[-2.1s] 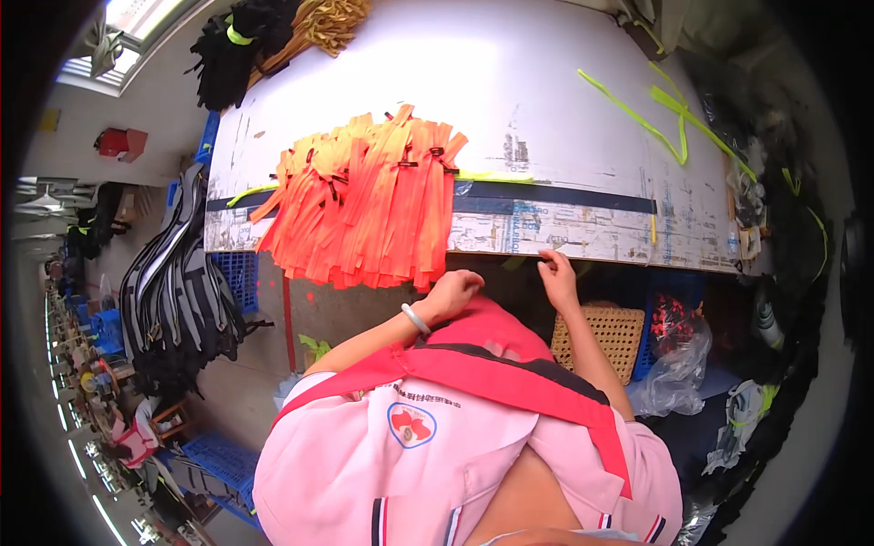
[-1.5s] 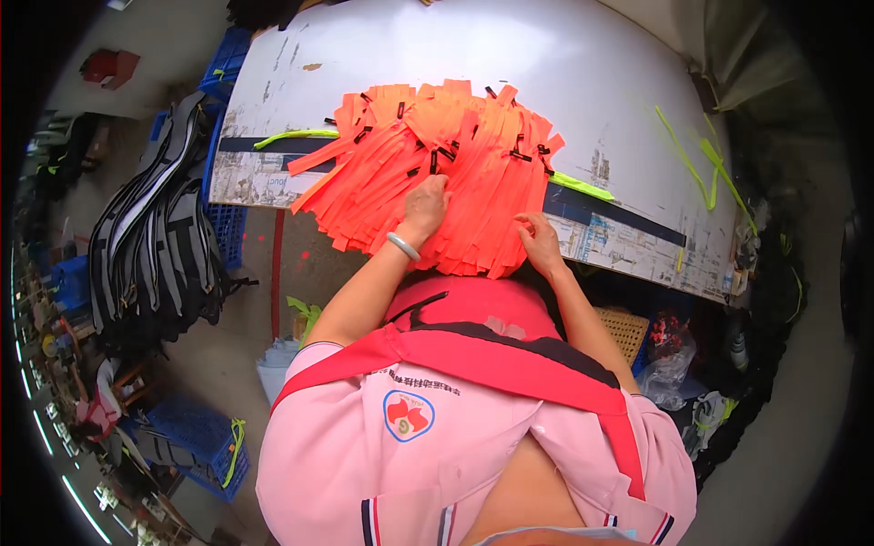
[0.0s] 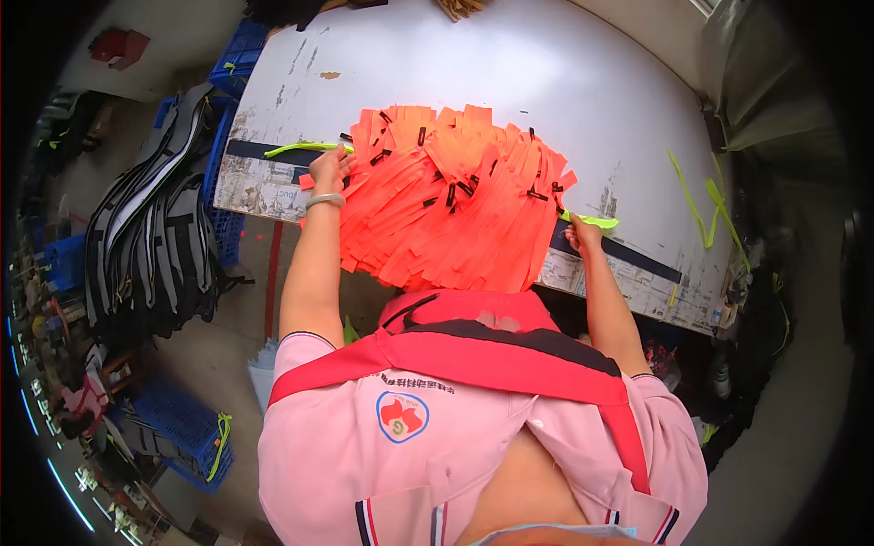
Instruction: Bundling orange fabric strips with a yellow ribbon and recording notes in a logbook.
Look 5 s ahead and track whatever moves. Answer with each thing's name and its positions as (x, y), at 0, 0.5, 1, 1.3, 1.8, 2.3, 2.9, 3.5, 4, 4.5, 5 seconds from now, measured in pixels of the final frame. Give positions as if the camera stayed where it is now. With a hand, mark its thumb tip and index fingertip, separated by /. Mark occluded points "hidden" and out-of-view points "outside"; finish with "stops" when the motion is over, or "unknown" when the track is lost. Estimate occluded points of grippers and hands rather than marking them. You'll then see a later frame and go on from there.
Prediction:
bundle of orange fabric strips: (451, 198) (451, 198) (448, 197) (450, 200) (452, 170) (454, 159) (448, 181) stops
yellow ribbon: (584, 220) (583, 205) (552, 187) (491, 171) (440, 179) (420, 168) (446, 182) (452, 185) (451, 184) (442, 177) (440, 179)
left hand: (342, 144)/(343, 148) (339, 151)/(346, 149) (347, 159)/(354, 160) (392, 152)/(402, 154) (443, 181)/(452, 184) (445, 188)/(454, 176) (444, 179)/(454, 182) (444, 179)/(454, 183) (446, 185)/(455, 190) stops
right hand: (569, 212)/(568, 224) (574, 211)/(574, 210) (553, 200)/(544, 206) (502, 194)/(497, 200) (431, 199)/(430, 198) (417, 188)/(419, 176) (462, 229)/(467, 228) (502, 192)/(517, 187) (472, 180)/(479, 173) (470, 187)/(470, 183) (456, 176)/(469, 168)

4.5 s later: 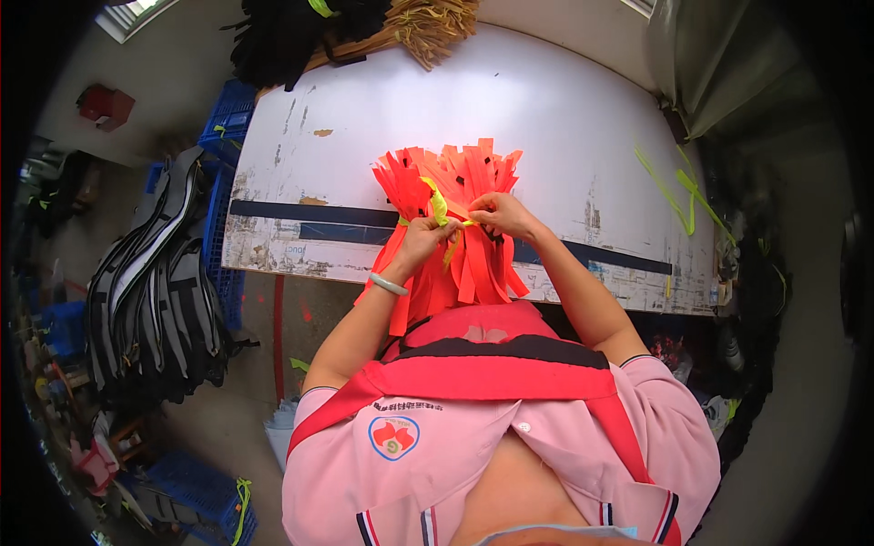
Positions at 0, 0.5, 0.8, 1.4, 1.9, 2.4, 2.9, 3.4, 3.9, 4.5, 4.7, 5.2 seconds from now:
yellow ribbon: (444, 214) (443, 215) (449, 223) (441, 216) (450, 220) (440, 216) (439, 207) (460, 205) (445, 225) (456, 216) (465, 198) (429, 201)
left hand: (453, 222)/(461, 226) (451, 221)/(459, 225) (453, 226)/(460, 230) (451, 222)/(458, 225) (452, 221)/(461, 226) (452, 224)/(458, 226) (451, 223)/(458, 225) (453, 207)/(456, 220) (402, 219)/(407, 233) (413, 205)/(419, 220) (426, 169)/(433, 192) (379, 186)/(386, 202)
right hand: (471, 220)/(470, 216) (458, 210)/(468, 202) (476, 184)/(485, 180) (459, 227)/(445, 214) (462, 174)/(469, 169) (452, 236)/(446, 223) (466, 201)/(458, 198) (489, 182)/(488, 186) (503, 182)/(502, 186) (515, 184)/(513, 188) (507, 162)/(505, 172) (487, 148)/(488, 161)

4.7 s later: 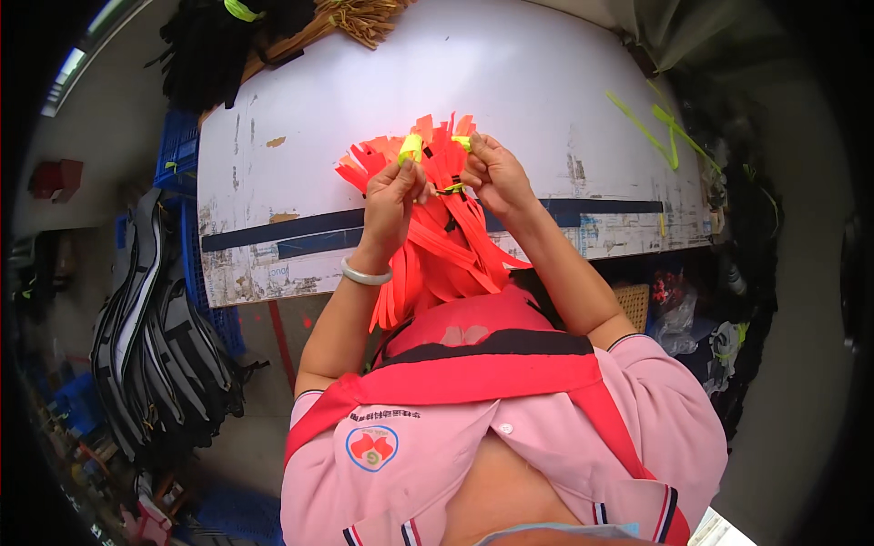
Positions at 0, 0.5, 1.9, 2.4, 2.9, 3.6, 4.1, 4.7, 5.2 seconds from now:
bundle of orange fabric strips: (432, 218) (411, 208) (415, 221) (405, 224) (405, 211) (410, 208) (408, 202) (401, 203) (397, 203)
yellow ribbon: (444, 184) (405, 193) hidden (400, 155) (394, 157) (397, 160) (403, 163) (389, 171) (386, 176)
left hand: (396, 164)/(408, 187) (348, 192)/(360, 207) (402, 167)/(395, 162) (393, 167)/(390, 160) (395, 166)/(388, 166) (398, 158)/(388, 154) (394, 152)/(390, 153) (353, 131)/(371, 143) (317, 149)/(330, 165)
right hand: (481, 136)/(481, 146) (455, 122)/(458, 135) (445, 116)/(448, 122) (410, 177)/(418, 168) (404, 166)/(411, 161) (405, 167)/(412, 156) (417, 161)/(421, 159) (402, 173)/(402, 161) (432, 158)/(430, 148)

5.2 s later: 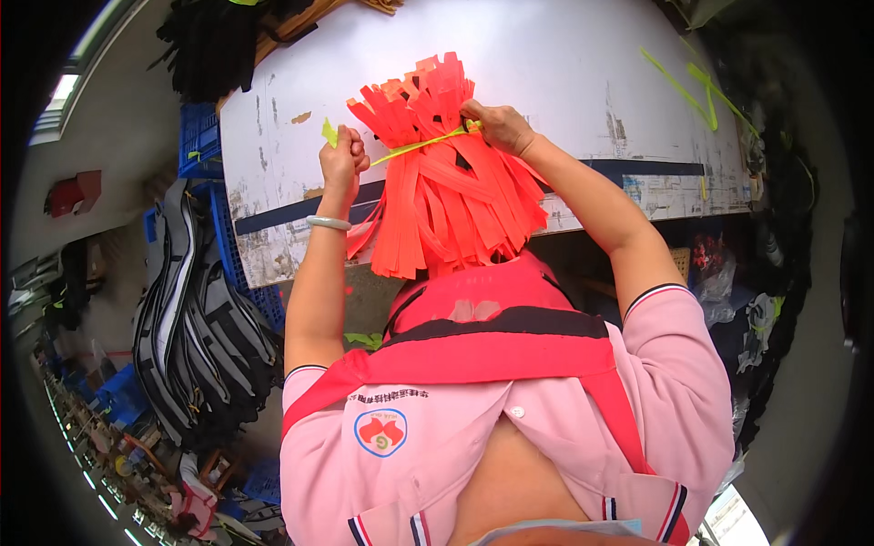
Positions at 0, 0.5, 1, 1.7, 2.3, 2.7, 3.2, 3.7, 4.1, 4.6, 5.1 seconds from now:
yellow ribbon: (423, 143) (428, 140) (437, 136) (457, 133) (456, 133) (442, 134) (445, 127) (440, 147) (428, 105) (443, 87) (474, 103)
left hand: (349, 122)/(364, 137) (427, 139)/(415, 109) (432, 134)/(439, 141) (429, 120)/(436, 129) (428, 119)/(436, 128) (429, 121)/(435, 133) (427, 121)/(435, 133) (429, 151)/(429, 167) (437, 101)/(443, 107) (441, 142)/(437, 122) (457, 138)/(464, 133)
right hand: (470, 122)/(467, 113) (460, 127)/(466, 120) (460, 130)/(462, 121) (507, 106)/(500, 108) (484, 158)/(481, 129) (478, 118)/(466, 114) (480, 83)/(472, 94) (469, 85)/(463, 96) (454, 80)/(453, 93) (450, 80)/(451, 89) (456, 79)/(456, 86)

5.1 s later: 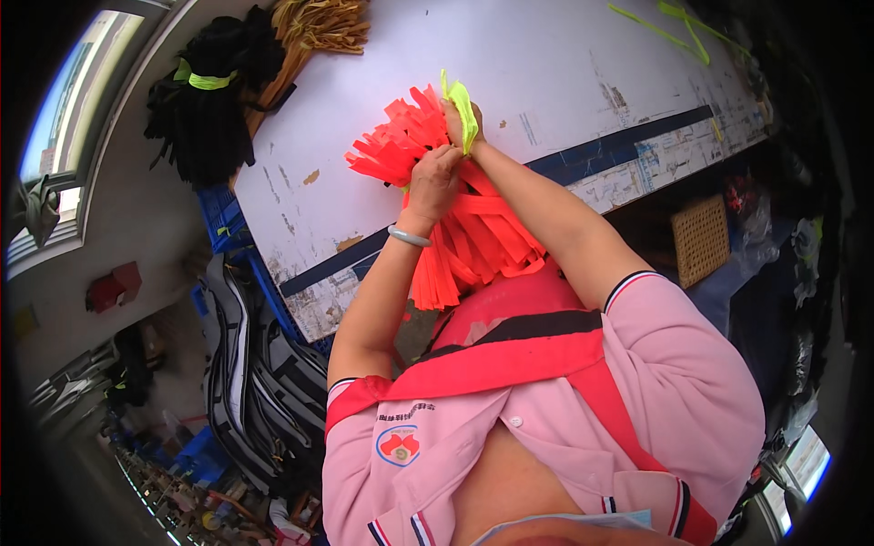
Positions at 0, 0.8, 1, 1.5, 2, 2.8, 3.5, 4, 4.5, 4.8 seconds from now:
yellow ribbon: (464, 120) (471, 125) (451, 128) (449, 131) (444, 113) (399, 140) (441, 186) (435, 177) (437, 168) (439, 165)
left hand: (458, 162)/(463, 155) (457, 155)/(464, 162) (441, 159)/(448, 166) (445, 181)/(444, 168) (434, 150)/(439, 147) (436, 166)/(441, 160) (439, 174)/(443, 169) (426, 164)/(426, 159) (435, 179)/(430, 177) (427, 219)/(397, 208)
right hand: (440, 100)/(442, 106) (436, 96)/(446, 109) (428, 108)/(438, 121) (423, 118)/(425, 119) (435, 111)/(441, 115) (413, 157)/(415, 155) (440, 161)/(434, 164) (437, 158)/(429, 156) (439, 152)/(439, 147) (450, 147)/(449, 130)

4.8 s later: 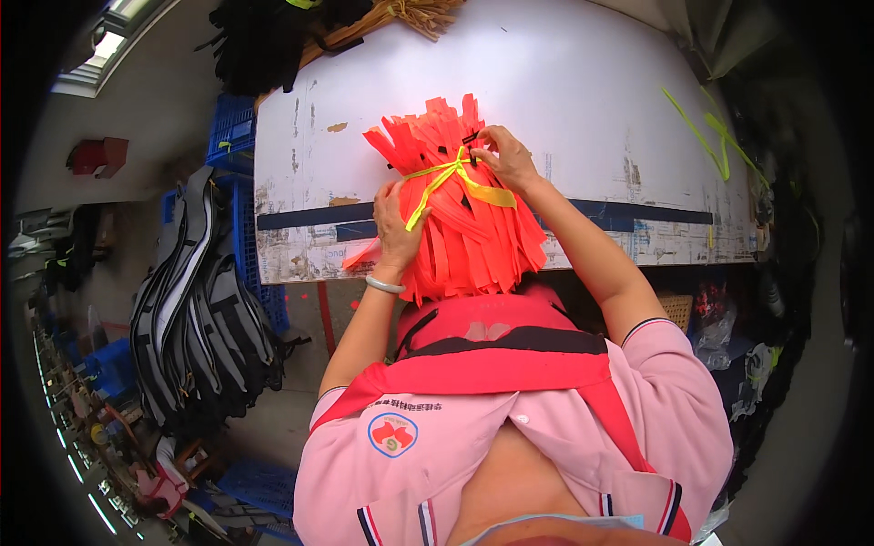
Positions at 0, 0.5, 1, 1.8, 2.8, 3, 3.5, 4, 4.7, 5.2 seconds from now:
bundle of orange fabric strips: (451, 202) (438, 206) (336, 141) (341, 173) stops
yellow ribbon: (457, 165) (439, 169) (362, 93) (344, 118) stops
left hand: (427, 209)/(405, 186) (440, 237)/(418, 208) (320, 154)/(290, 131) (342, 278)/(317, 275) (486, 371)/(469, 367) (483, 372)/(470, 370) (475, 375)/(470, 373) (472, 364)/(469, 363) (399, 358)/(418, 345) (400, 331)/(408, 315)
right hand: (475, 153)/(480, 138) (468, 207)/(466, 174) (368, 149)/(370, 129) (461, 242)/(461, 239) (447, 265)/(449, 264) (442, 237)/(444, 235) (473, 167)/(467, 178) (498, 154)/(491, 154) (466, 337)/(461, 332) (473, 291)/(459, 304)

